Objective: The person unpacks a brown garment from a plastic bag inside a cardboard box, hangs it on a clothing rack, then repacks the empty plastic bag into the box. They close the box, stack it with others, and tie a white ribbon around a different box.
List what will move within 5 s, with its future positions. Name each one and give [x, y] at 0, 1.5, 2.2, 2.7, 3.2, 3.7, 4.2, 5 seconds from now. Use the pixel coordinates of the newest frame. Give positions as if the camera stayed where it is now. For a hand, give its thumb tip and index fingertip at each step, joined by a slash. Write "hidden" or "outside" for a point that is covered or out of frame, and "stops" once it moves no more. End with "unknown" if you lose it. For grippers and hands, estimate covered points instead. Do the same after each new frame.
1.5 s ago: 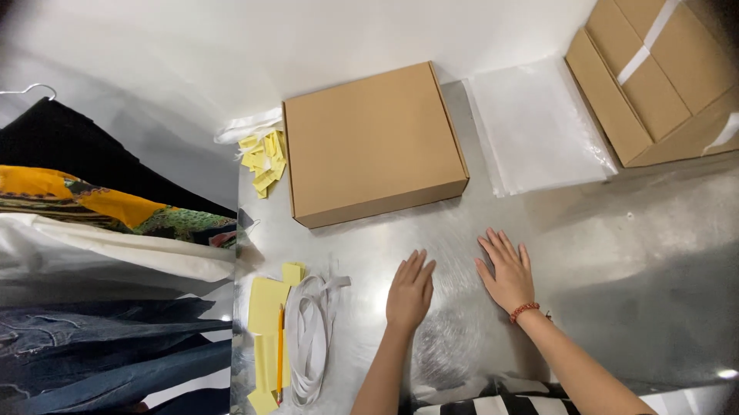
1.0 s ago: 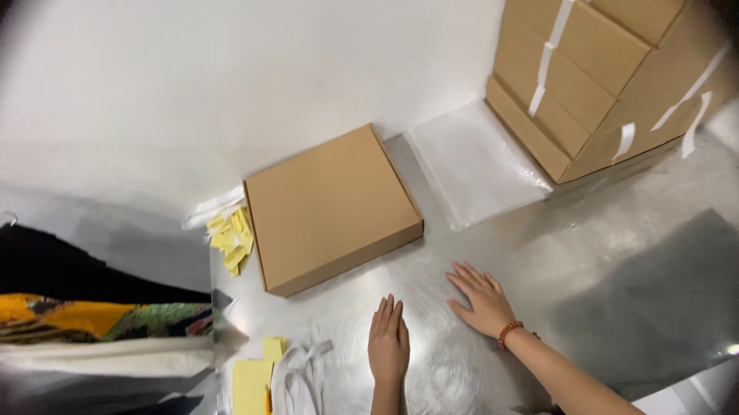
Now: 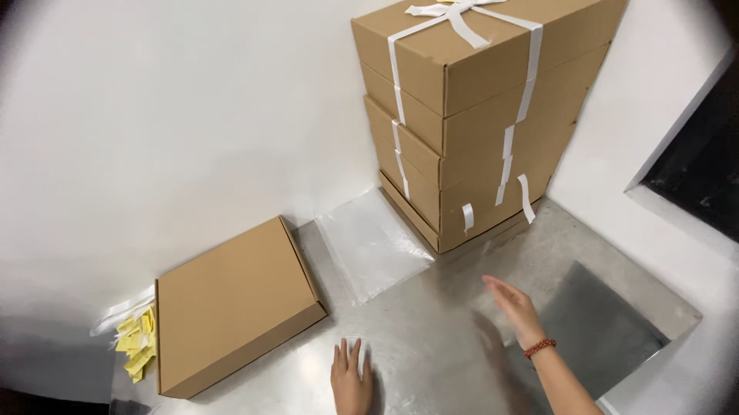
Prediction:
brown cardboard box: [485, 48] [494, 38] [362, 226] [352, 390] [341, 398] stops
long white ribbon: [455, 10] [455, 10] [305, 211] [322, 401] [322, 409] [320, 403] [312, 406] [312, 406]
yellow sticky note: hidden outside [357, 175] [329, 376] [326, 375] [318, 363] [319, 345] outside
left hand: [366, 359]/[359, 336] [424, 101]/[454, 53] outside outside outside outside outside outside
right hand: [491, 286]/[483, 277] [618, 159]/[591, 152] [503, 176]/[472, 186] [443, 342]/[413, 333] [422, 342]/[411, 348] [362, 317]/[356, 304] [329, 317]/[331, 315] outside

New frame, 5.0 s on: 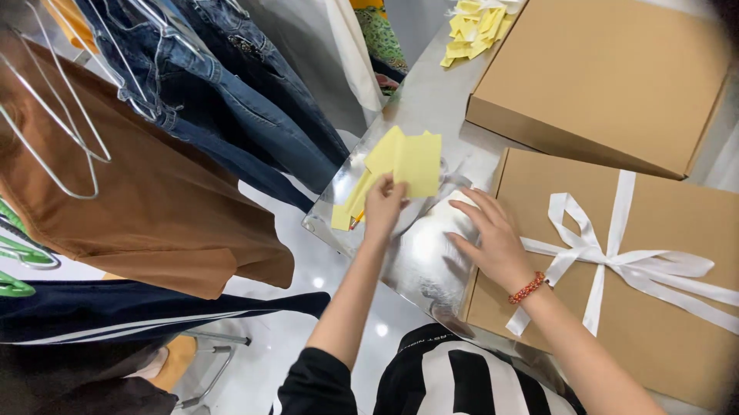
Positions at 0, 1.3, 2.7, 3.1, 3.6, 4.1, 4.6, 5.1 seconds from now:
long white ribbon: [607, 261] [607, 261] [616, 297] [608, 305] [615, 333] [612, 353] [608, 343] [609, 327]
yellow sticky note: [415, 165] [390, 148] [386, 158] stops
left hand: [404, 184]/[401, 177] [380, 151]/[377, 133] [536, 371]/[524, 360] [514, 409]/[505, 399] outside outside outside outside
right hand: [453, 234]/[450, 202] [459, 247]/[457, 223] [663, 407]/[646, 384] outside outside outside outside [565, 333]/[569, 335]

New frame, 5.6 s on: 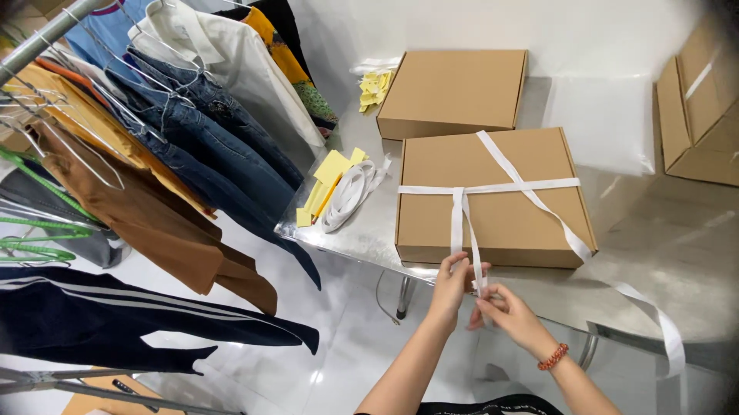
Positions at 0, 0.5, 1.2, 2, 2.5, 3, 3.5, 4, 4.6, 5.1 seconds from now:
long white ribbon: [464, 194] [478, 298] [559, 362] [539, 184] [528, 176] [536, 165] [492, 134] [464, 175] [468, 152] [468, 152]
left hand: [466, 261]/[466, 254] [387, 315]/[389, 308] [400, 348]/[405, 341] [492, 231]/[496, 226] [500, 175]/[486, 177] [534, 160]/[536, 169] [473, 60]/[482, 61] [409, 127]/[412, 124] [406, 189]/[394, 179] [397, 193]/[395, 183]
right hand: [475, 301]/[476, 298] [461, 368]/[460, 360] outside/[673, 411] [588, 252]/[587, 244] [558, 209]/[553, 205] [556, 198]/[556, 192] [534, 190]/[536, 183] [493, 191]/[495, 184] [492, 192]/[500, 202] [610, 233]/[602, 227]

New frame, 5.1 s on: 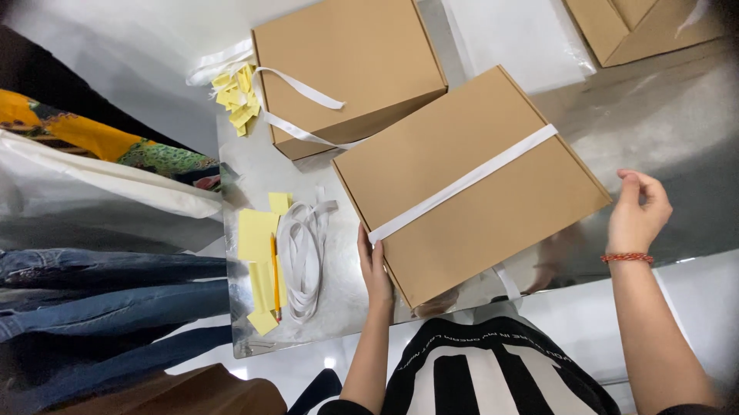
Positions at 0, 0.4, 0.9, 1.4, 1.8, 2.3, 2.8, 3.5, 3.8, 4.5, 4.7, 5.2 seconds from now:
brown cardboard box: [469, 187] [468, 184] [470, 182] [493, 202] [555, 228] [686, 266] outside [732, 186] [687, 209] [692, 220] stops
long white ribbon: [464, 182] [464, 182] [464, 182] [516, 151] [530, 163] [692, 202] [617, 215] [571, 402] outside outside outside outside
left hand: [377, 243]/[361, 224] [379, 238]/[361, 220] [421, 215]/[395, 176] [487, 177]/[472, 171] [516, 158]/[507, 160] [645, 133]/[642, 145] [556, 176]/[557, 180] [519, 369]/[522, 373] [500, 396]/[493, 379] outside outside outside
right hand: [634, 178]/[620, 173] [621, 186]/[600, 183] [517, 220]/[530, 216] [562, 207]/[579, 210] [657, 205]/[644, 201] outside outside outside/[730, 220] outside/[686, 241] outside outside outside

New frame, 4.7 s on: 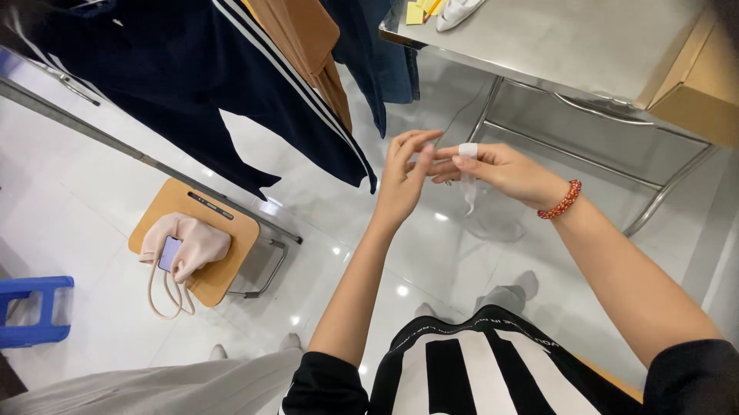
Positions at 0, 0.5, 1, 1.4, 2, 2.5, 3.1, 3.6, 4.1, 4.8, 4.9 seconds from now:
long white ribbon: [468, 171] [528, 162] [550, 117] [613, 28] outside outside outside outside outside outside outside
left hand: [430, 147]/[441, 131] [479, 127]/[555, 155] [598, 81]/[614, 86] outside outside outside outside outside outside outside outside
right hand: [452, 160]/[428, 156] [540, 112]/[503, 113] [585, 96]/[561, 135] [611, 75]/[569, 106] [580, 63]/[600, 12] [499, 71]/[496, 50] [508, 39]/[503, 44] [528, 7]/[511, 2] [502, 70]/[496, 64] [502, 93]/[497, 89] [506, 84]/[492, 91]

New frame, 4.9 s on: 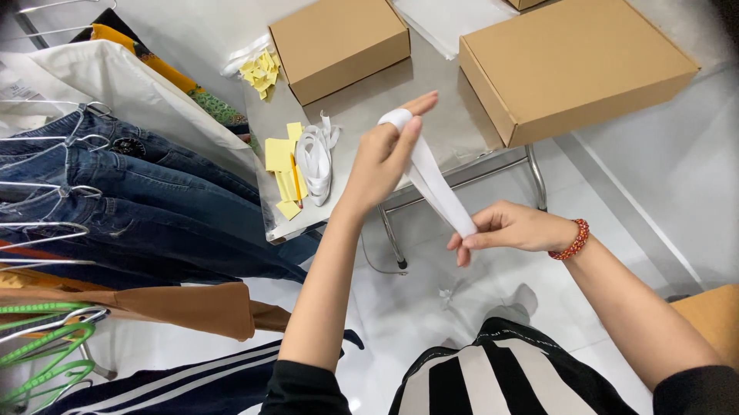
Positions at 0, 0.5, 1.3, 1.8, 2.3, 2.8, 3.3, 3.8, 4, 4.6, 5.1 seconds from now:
long white ribbon: [433, 179] [476, 181] [472, 185] [445, 194] [462, 194] [499, 180] [477, 171] [500, 181] [478, 191] [428, 212] [400, 207]
left hand: [417, 120]/[436, 98] [430, 171]/[497, 176] [476, 135]/[501, 127] [405, 148]/[428, 140] [443, 178]/[473, 196] [503, 214]/[515, 217] [483, 207]/[476, 202] [532, 174]/[543, 195] [487, 151]/[509, 148] [382, 194]/[398, 187] [423, 241]/[364, 196]
right hand: [462, 244]/[454, 254] [470, 144]/[448, 137] [490, 178]/[450, 223] [469, 233]/[464, 251] [449, 172]/[434, 165] [500, 145]/[488, 130] [485, 166]/[466, 159] [527, 151]/[487, 175] [488, 203]/[474, 241] [451, 222]/[444, 228] [403, 219]/[401, 223]

